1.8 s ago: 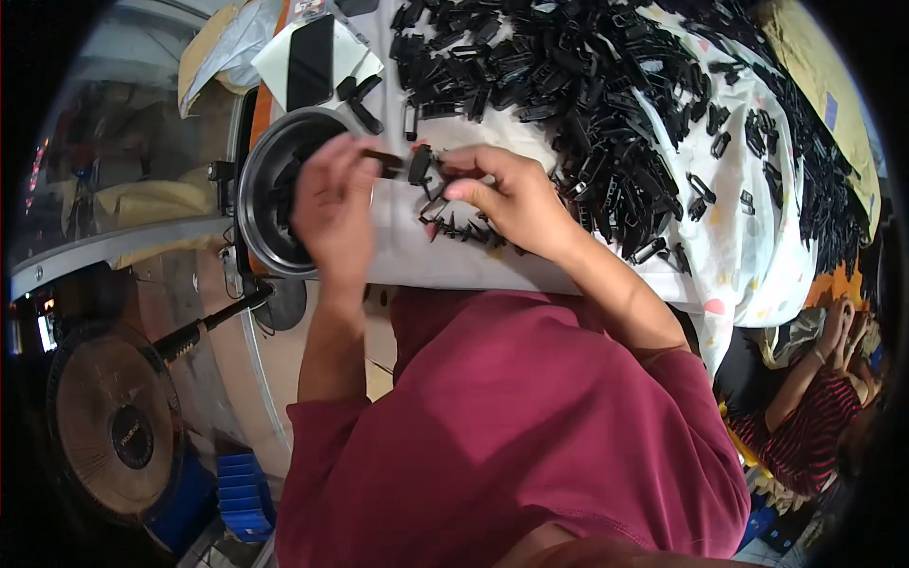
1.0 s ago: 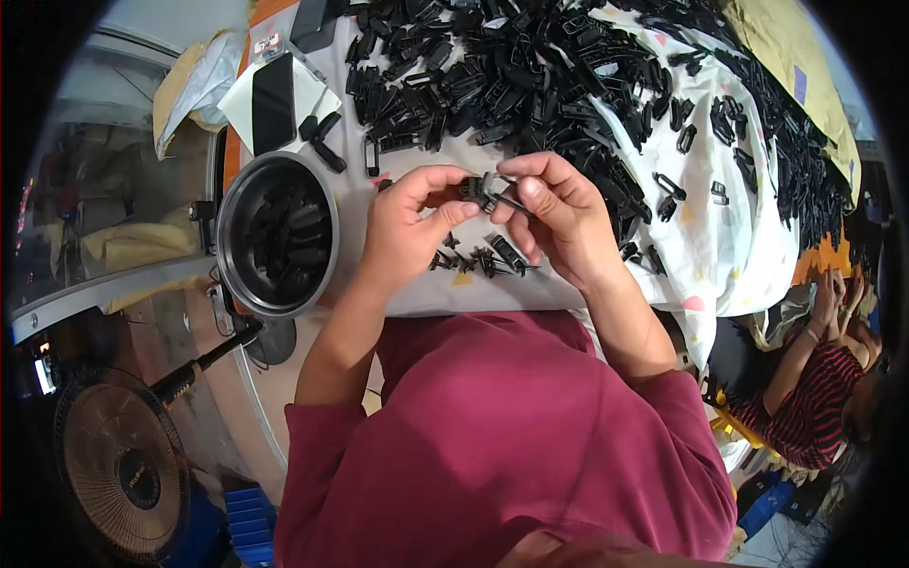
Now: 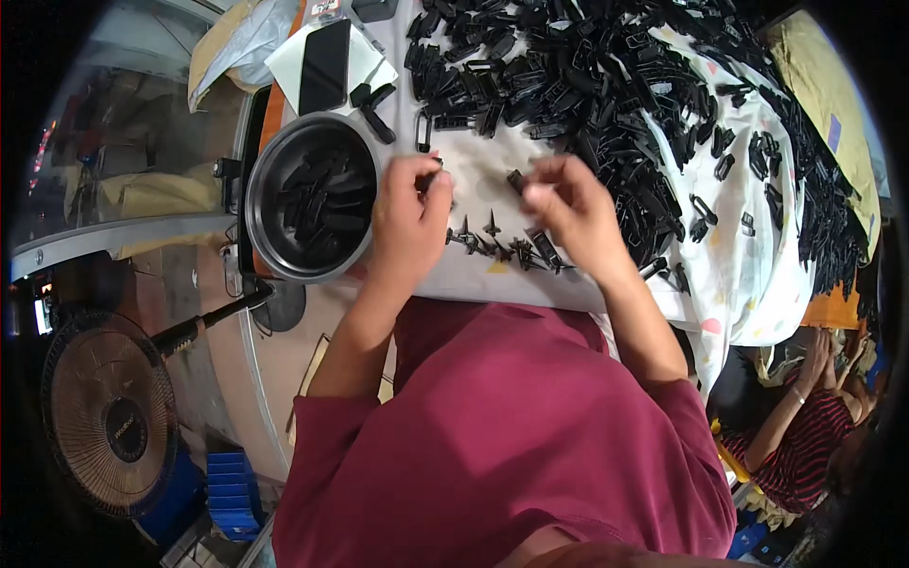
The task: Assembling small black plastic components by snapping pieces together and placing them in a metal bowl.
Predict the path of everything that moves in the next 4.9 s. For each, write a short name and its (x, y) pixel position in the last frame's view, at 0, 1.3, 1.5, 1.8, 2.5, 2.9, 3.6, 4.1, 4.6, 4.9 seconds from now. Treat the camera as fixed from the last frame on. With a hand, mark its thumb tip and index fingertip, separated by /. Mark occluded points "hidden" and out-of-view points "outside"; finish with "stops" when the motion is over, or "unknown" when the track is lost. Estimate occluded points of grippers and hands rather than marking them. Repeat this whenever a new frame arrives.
black plastic clip body: (425, 180) (520, 174) (526, 179) (534, 188) (450, 268) hidden hidden hidden hidden hidden
black plastic clip body: (435, 165) (577, 162) (584, 178) (588, 177) (482, 208) hidden hidden hidden hidden hidden
black plastic clip frame: (518, 183) (593, 176) (599, 192) hidden hidden hidden hidden hidden hidden hidden
black plastic clip body: hidden hidden hidden hidden hidden hidden (516, 135) (534, 170) (532, 178) (454, 171)
black plastic clip frame: hidden hidden hidden hidden hidden hidden (561, 137) (563, 174) hidden hidden
left hand: (452, 183)/(453, 175) (574, 184)/(567, 150) (573, 192)/(571, 153) (583, 198)/(587, 163) (432, 208)/(461, 184) (376, 160)/(365, 140) (510, 147)/(517, 116) (541, 193)/(538, 151) (518, 176)/(527, 158) (474, 167)/(476, 160)
right hand: (525, 188)/(530, 175) (594, 193)/(604, 174) (615, 199)/(616, 169) (599, 209)/(609, 179) (480, 228)/(484, 198) (512, 87)/(503, 73) (577, 155)/(554, 126) (580, 170)/(571, 169) (542, 182)/(545, 181) (498, 89)/(507, 84)

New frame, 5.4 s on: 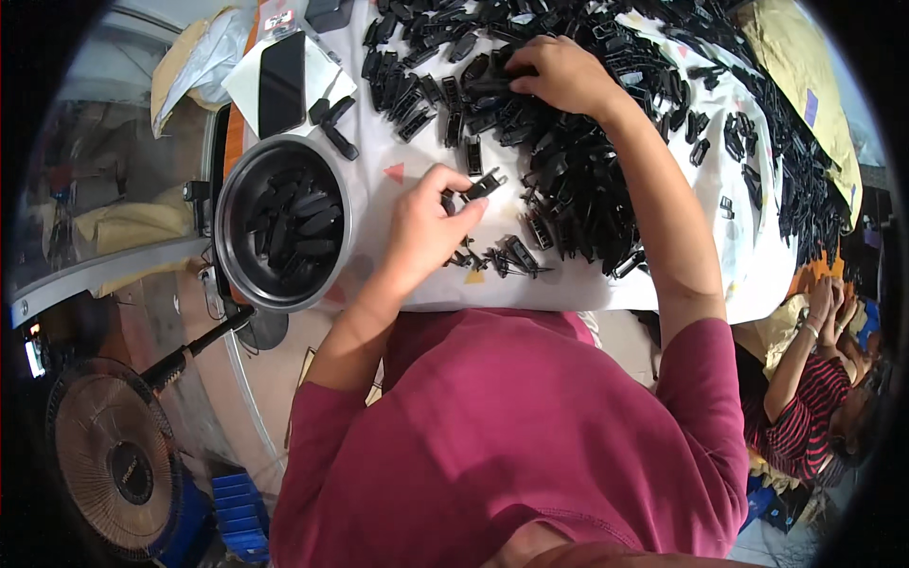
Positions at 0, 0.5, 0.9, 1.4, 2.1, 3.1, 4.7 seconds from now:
black plastic clip body: (449, 203) (424, 205) (430, 166) (459, 153) (464, 151) (445, 191) hidden
black plastic clip body: (483, 186) (449, 151) (480, 140) (522, 136) (531, 140) (484, 171) hidden
black plastic clip frame: hidden hidden (558, 82) (538, 164) (537, 138) hidden hidden
left hand: (478, 205)/(469, 187) (435, 159)/(436, 131) (472, 159)/(462, 133) (509, 151)/(498, 118) (517, 154)/(503, 120) (434, 145)/(446, 141) (473, 161)/(471, 138)
right hand: (520, 80)/(511, 63) (558, 58)/(533, 37) (560, 82)/(550, 69) (554, 139)/(562, 141) (559, 136)/(535, 120) (523, 144)/(528, 133) (554, 110)/(546, 85)

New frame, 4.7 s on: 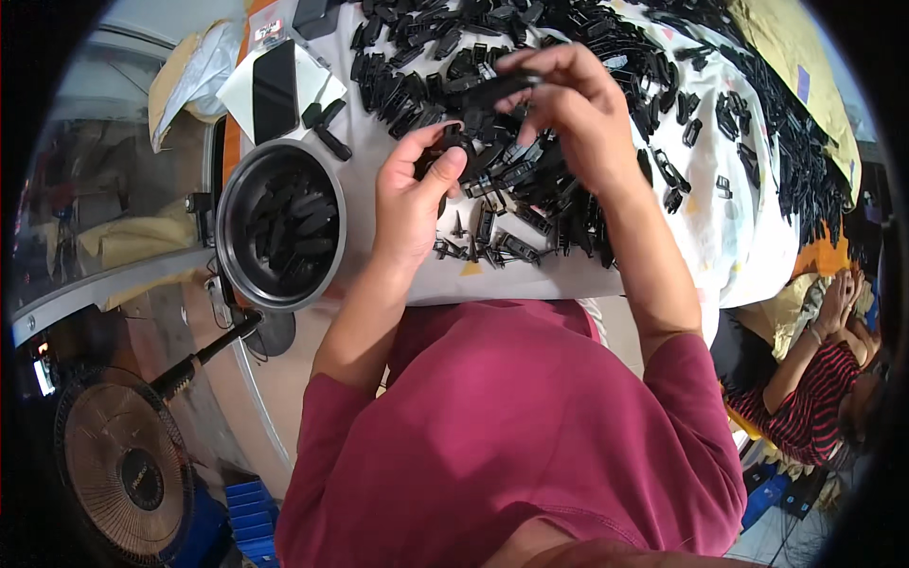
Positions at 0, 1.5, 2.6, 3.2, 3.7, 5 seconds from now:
black plastic clip body: (454, 145) (508, 157) (523, 202) hidden hidden hidden
black plastic clip body: hidden hidden (431, 141) (431, 141) (439, 141) (502, 166)
left hand: (458, 151)/(456, 129) (508, 173)/(488, 143) (538, 201)/(521, 158) (299, 190)/(279, 179) (438, 151)/(433, 136) (499, 181)/(495, 147)
right hand: (534, 95)/(524, 72) (556, 171)/(534, 124) (525, 195)/(525, 150) (545, 120)/(543, 102) (522, 83)/(533, 65) (535, 187)/(523, 150)

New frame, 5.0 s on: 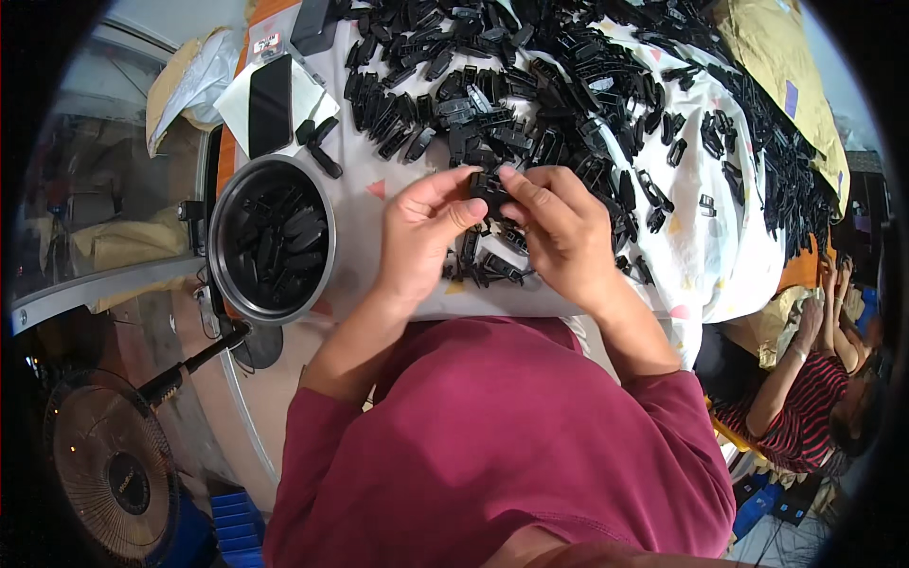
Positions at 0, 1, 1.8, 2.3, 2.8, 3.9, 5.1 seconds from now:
black plastic clip body: (486, 189) (385, 162) (445, 176) (455, 164) (459, 175) hidden hidden
black plastic clip body: hidden (410, 142) (478, 163) (499, 147) (518, 155) hidden hidden
left hand: (484, 203)/(481, 169) (415, 155)/(400, 142) (483, 176)/(477, 151) (489, 160)/(489, 134) (506, 174)/(496, 138) (437, 154)/(430, 144) (515, 188)/(498, 160)
right hand: (519, 209)/(507, 173) (464, 87)/(471, 70) (504, 160)/(506, 148) (536, 156)/(527, 132) (569, 168)/(560, 135) (562, 139)/(567, 127) (553, 157)/(540, 143)

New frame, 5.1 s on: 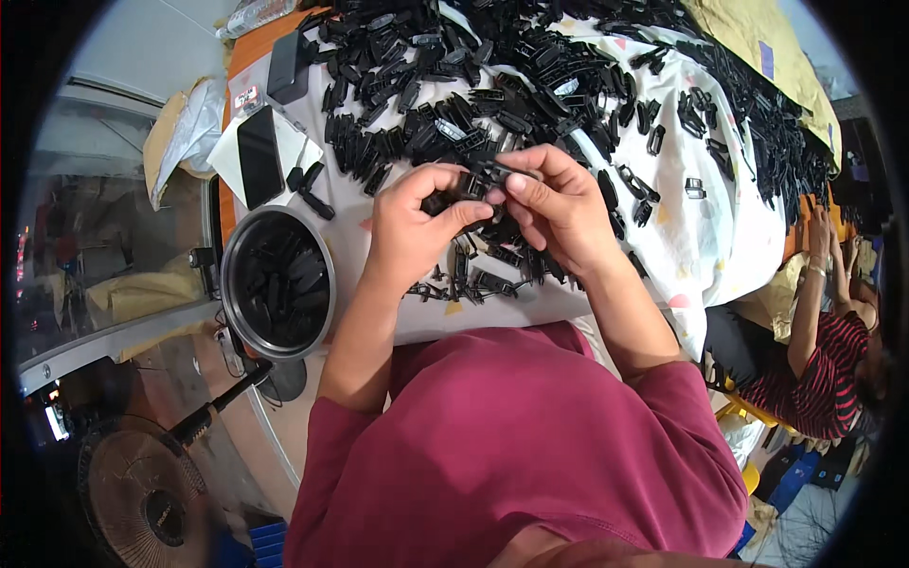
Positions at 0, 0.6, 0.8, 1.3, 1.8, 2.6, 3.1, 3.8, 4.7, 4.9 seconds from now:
black plastic clip body: (473, 183) (483, 196) (489, 190) (357, 256) hidden hidden hidden hidden hidden hidden
black plastic clip frame: (506, 172) (511, 206) (505, 195) hidden hidden hidden hidden hidden hidden hidden
black plastic clip body: hidden hidden hidden hidden hidden (384, 171) (440, 176) (464, 197) hidden hidden
black plastic clip frame: hidden hidden hidden hidden hidden hidden hidden hidden (477, 141) (503, 136)
left hand: (487, 210)/(467, 186) (490, 213)/(469, 180) (489, 211)/(473, 181) (371, 252)/(365, 237) (445, 179)/(440, 166) (388, 178)/(374, 158) (446, 197)/(436, 170) (449, 202)/(453, 178) (436, 174)/(421, 174) (442, 168)/(445, 156)
right hand: (515, 176)/(502, 164) (532, 180)/(530, 190) (516, 183)/(514, 186) (479, 228)/(487, 209) (527, 160)/(527, 145) (454, 194)/(448, 184) (470, 134)/(451, 130) (472, 211)/(487, 189) (482, 162)/(486, 146) (498, 153)/(496, 111)

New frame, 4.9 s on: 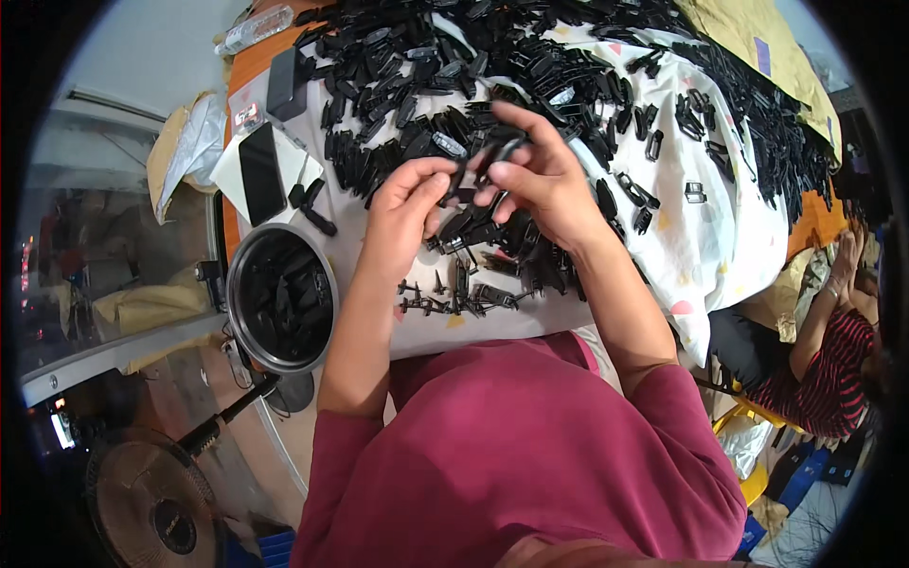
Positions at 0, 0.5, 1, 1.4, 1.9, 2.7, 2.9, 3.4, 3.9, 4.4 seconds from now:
black plastic clip body: (454, 179) (466, 197) (465, 199) (458, 242) hidden hidden hidden hidden hidden hidden
black plastic clip frame: (501, 151) (504, 194) hidden hidden hidden hidden hidden hidden hidden hidden
black plastic clip body: hidden hidden hidden hidden hidden (423, 214) (417, 218) (432, 207) (490, 198) (487, 194)
black plastic clip frame: hidden hidden hidden hidden hidden hidden hidden (536, 180) (514, 202) (521, 205)
left hand: (442, 183)/(445, 171) (476, 217)/(465, 177) (470, 213)/(466, 182) (426, 218)/(442, 212) (420, 178)/(411, 163) (427, 228)/(415, 205) (422, 230)/(408, 211) (443, 223)/(433, 194) (495, 216)/(492, 187) (488, 201)/(493, 180)
right hand: (497, 167)/(495, 125) (505, 207)/(498, 167) (494, 226)/(481, 195) (482, 252)/(486, 247) (522, 167)/(513, 157) (522, 224)/(537, 211) (517, 228)/(518, 208) (541, 200)/(534, 172) (528, 213)/(523, 189) (534, 215)/(521, 195)

